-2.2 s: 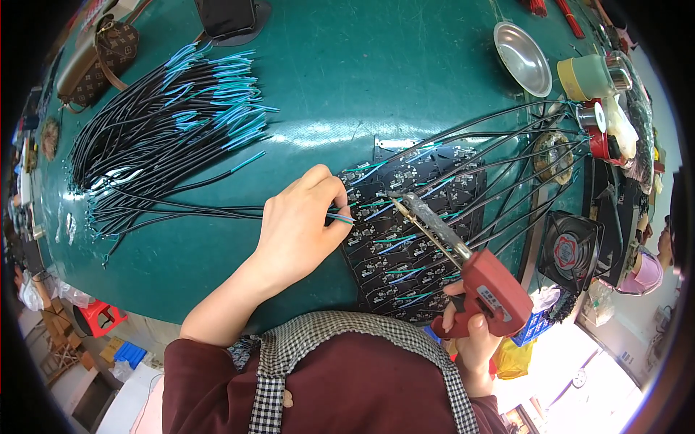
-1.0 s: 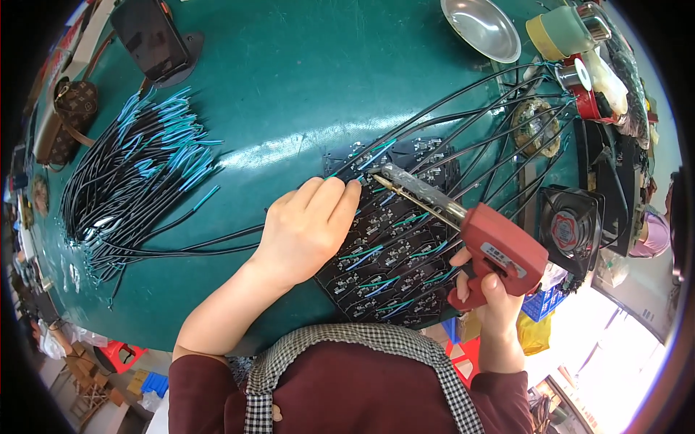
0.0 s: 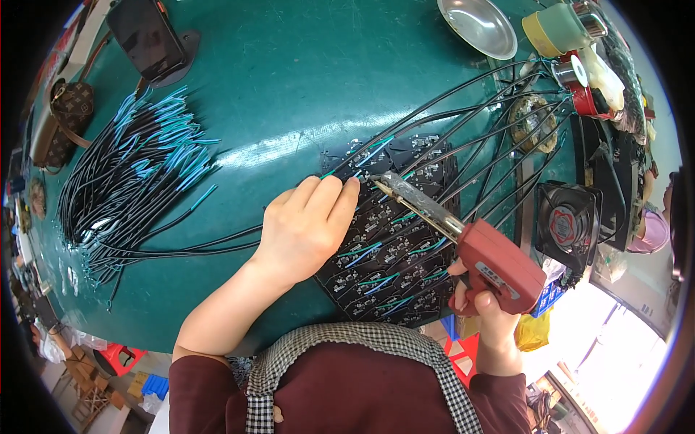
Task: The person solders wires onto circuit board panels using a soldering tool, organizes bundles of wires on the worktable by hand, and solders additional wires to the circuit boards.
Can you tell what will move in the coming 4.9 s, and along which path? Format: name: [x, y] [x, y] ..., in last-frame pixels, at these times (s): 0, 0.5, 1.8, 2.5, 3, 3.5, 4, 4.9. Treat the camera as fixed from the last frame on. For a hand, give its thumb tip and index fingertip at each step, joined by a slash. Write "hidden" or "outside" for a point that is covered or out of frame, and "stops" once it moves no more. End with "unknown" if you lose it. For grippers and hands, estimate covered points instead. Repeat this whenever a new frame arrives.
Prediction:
red soldering gun: [477, 242] [474, 242] [536, 279] [507, 305] [476, 303] [443, 307] [440, 303] [443, 295]
black cable with blue-green ends: [217, 241] [217, 243] [212, 252] [223, 258] stops
black cable with blue-green ends: hidden hidden [154, 268] [135, 287] [195, 301] [206, 291] stops
left hand: [338, 201]/[350, 183] [336, 207]/[355, 191] [332, 204]/[341, 183] [224, 276]/[221, 273] [314, 272]/[317, 265] [317, 276]/[327, 260] [319, 277]/[326, 262] [320, 259]/[318, 250]
right hand: [476, 301]/[467, 246] [471, 298]/[465, 258] [504, 383]/[527, 284] [497, 357]/[504, 298] [471, 356]/[471, 294] [435, 352]/[436, 297] [430, 349]/[435, 296] [442, 347]/[431, 291]

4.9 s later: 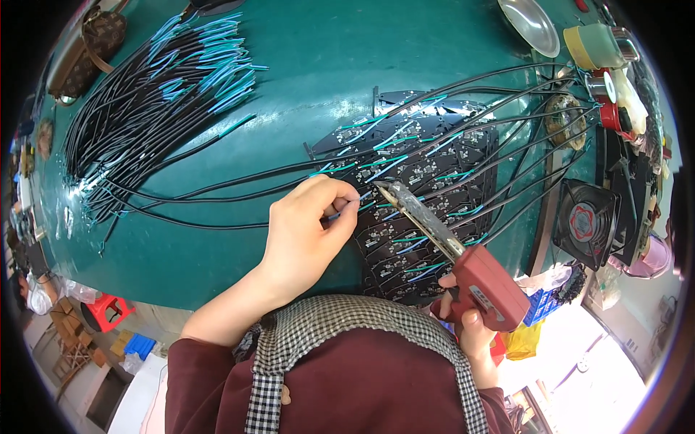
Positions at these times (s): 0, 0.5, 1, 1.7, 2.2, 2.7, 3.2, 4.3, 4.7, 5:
red soldering gun: [472, 266] [464, 264] [472, 272] [461, 276] [499, 272] [535, 272] [523, 246] [513, 246] [508, 252] [503, 251]
black cable with blue-green ends: [217, 227] [219, 227] [220, 226] [221, 228] [211, 234] [237, 225] stops
black cable with blue-green ends: [168, 163] [168, 163] [168, 163] [168, 163] [168, 163] [155, 166] [252, 186] [252, 183] [253, 190] [254, 192]
left hand: [352, 208]/[352, 198] [353, 206]/[357, 195] [352, 208]/[358, 193] [359, 210]/[357, 204] [357, 207]/[353, 203] [224, 121]/[226, 110] [385, 180]/[412, 163] [393, 188]/[412, 165] [394, 196]/[418, 178] [395, 193]/[416, 174]
right hand: [470, 318]/[457, 262] [458, 311]/[451, 265] [460, 322]/[461, 263] [443, 323]/[456, 269] [491, 323]/[489, 267] [526, 320]/[523, 263] [524, 296]/[510, 242] [510, 297]/[504, 241] [511, 301]/[499, 251] [497, 303]/[497, 250]

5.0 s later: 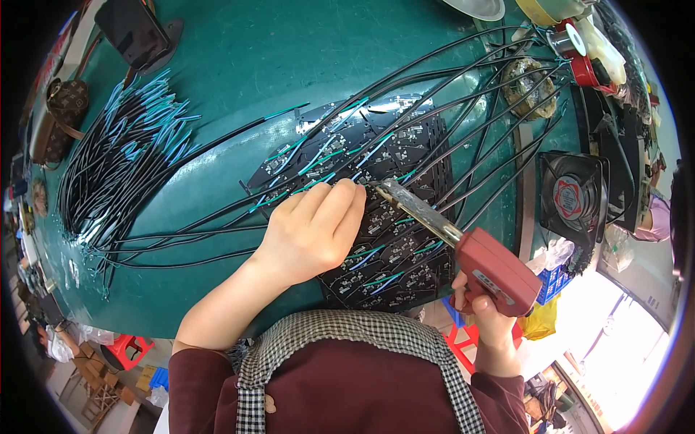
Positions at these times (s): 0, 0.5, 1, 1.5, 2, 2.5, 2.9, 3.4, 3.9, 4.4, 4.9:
red soldering gun: [475, 248] [489, 250] [511, 263] [472, 299] [443, 296] [445, 298] [445, 306] [436, 307] [486, 299] [496, 283] [480, 280]
black cable with blue-green ends: [190, 156] [190, 156] [176, 171] [198, 267] [211, 261] [213, 262] [214, 265] [214, 267] [230, 279] stops
black cable with blue-green ends: hidden hidden hidden [148, 219] [148, 219] [148, 219] [148, 219] [148, 219] [148, 219] [226, 260] [236, 254]
left hand: [341, 209]/[356, 188] [342, 209]/[359, 189] [279, 109]/[280, 97] [302, 271]/[312, 254] [312, 268]/[326, 246] [313, 266]/[325, 244] [317, 270]/[328, 251] [322, 270]/[330, 254] [240, 204]/[236, 191] [359, 244]/[371, 223] [367, 242]/[377, 223]
right hand: [470, 307]/[471, 246] [490, 305]/[478, 247] [505, 318]/[500, 254] [467, 351]/[462, 287] [432, 344]/[433, 284] [433, 345]/[437, 285] [436, 351]/[438, 292] [419, 348]/[437, 300] [472, 351]/[475, 289] [487, 339]/[489, 275] [476, 328]/[476, 270]

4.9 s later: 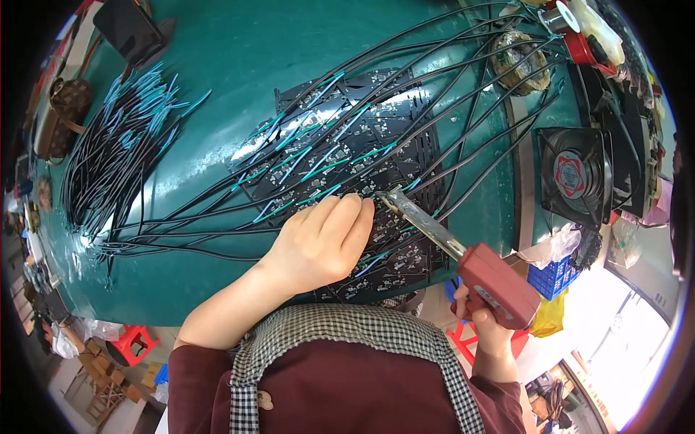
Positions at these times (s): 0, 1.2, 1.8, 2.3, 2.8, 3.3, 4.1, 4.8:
red soldering gun: [477, 265] [475, 250] [506, 252] [505, 264] [459, 300] [445, 300] [448, 310] [469, 308]
black cable with blue-green ends: [149, 159] [149, 159] [149, 159] [141, 189] [207, 252] [205, 260] [205, 263] [206, 273]
left hand: [352, 222]/[361, 200] [350, 209]/[358, 192] [355, 209]/[364, 191] [218, 131]/[220, 113] [320, 283]/[336, 261] [316, 277]/[331, 255] [320, 278]/[334, 261] [325, 281]/[338, 260]
right hand: [472, 316]/[473, 255] [469, 306]/[465, 247] [496, 301]/[494, 249] [499, 320]/[494, 256] [459, 346]/[449, 289] [440, 342]/[436, 290] [447, 356]/[443, 297] [457, 359]/[459, 299]

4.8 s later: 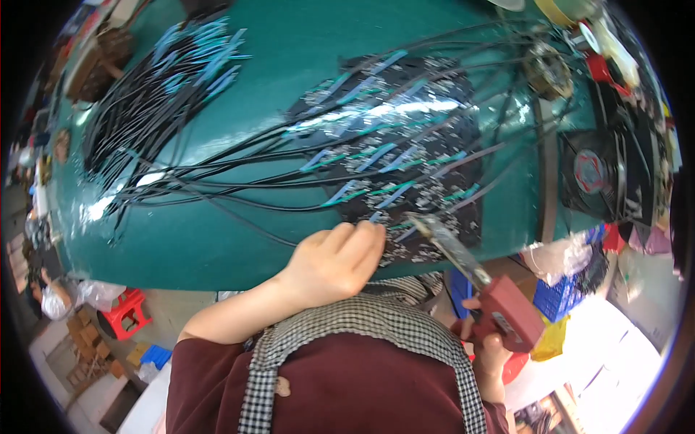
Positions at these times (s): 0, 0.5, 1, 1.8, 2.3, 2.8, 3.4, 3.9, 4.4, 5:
red soldering gun: [497, 294] [479, 295] [488, 291] [479, 287] [497, 282] [530, 271] [543, 268] [530, 267] [509, 264] [516, 271]
black cable with blue-green ends: hidden hidden hidden hidden hidden hidden [167, 137] [257, 207] stops
left hand: [361, 250]/[380, 227] [360, 246]/[380, 225] [364, 244]/[379, 223] [363, 247]/[380, 225] [364, 247]/[380, 225] [294, 139]/[292, 122] [253, 59]/[260, 45] [397, 222]/[423, 196] [399, 219]/[424, 190] [401, 216]/[423, 191]
right hand: [485, 343]/[486, 288] [473, 340]/[474, 286] [475, 338]/[479, 286] [478, 335]/[474, 284] [494, 336]/[490, 284] [529, 316]/[516, 275] [540, 315]/[530, 267] [532, 314]/[519, 264] [505, 309]/[498, 258] [511, 317]/[509, 263]

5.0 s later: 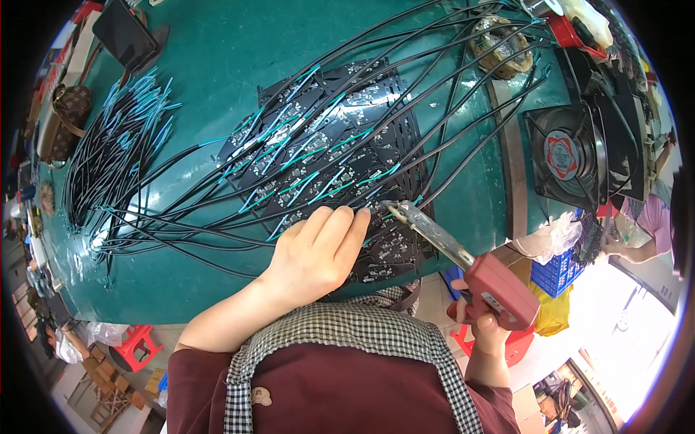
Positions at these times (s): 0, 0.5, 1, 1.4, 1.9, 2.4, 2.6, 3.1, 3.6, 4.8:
red soldering gun: [483, 272] [488, 273] [478, 277] [497, 268] [514, 271] [484, 318] [457, 318] [441, 313] [430, 316] [442, 314]
black cable with blue-green ends: [142, 181] [142, 181] [142, 181] [142, 181] [120, 205] [151, 270] [200, 289] [213, 285] [215, 285] [215, 291]
left hand: [344, 237]/[360, 210] [346, 242]/[360, 215] [347, 245]/[362, 222] [347, 246]/[368, 218] [213, 160]/[214, 140] [250, 240]/[256, 230] [310, 294]/[322, 282] [322, 281]/[334, 268] [323, 282]/[335, 266] [326, 283]/[339, 270]
right hand: [479, 325]/[478, 262] [484, 325]/[479, 261] [471, 325]/[473, 276] [498, 319]/[488, 262] [515, 320]/[510, 269] [472, 364]/[473, 304] [447, 361]/[452, 307] [435, 354]/[436, 299] [418, 352]/[433, 303] [433, 353]/[432, 304]

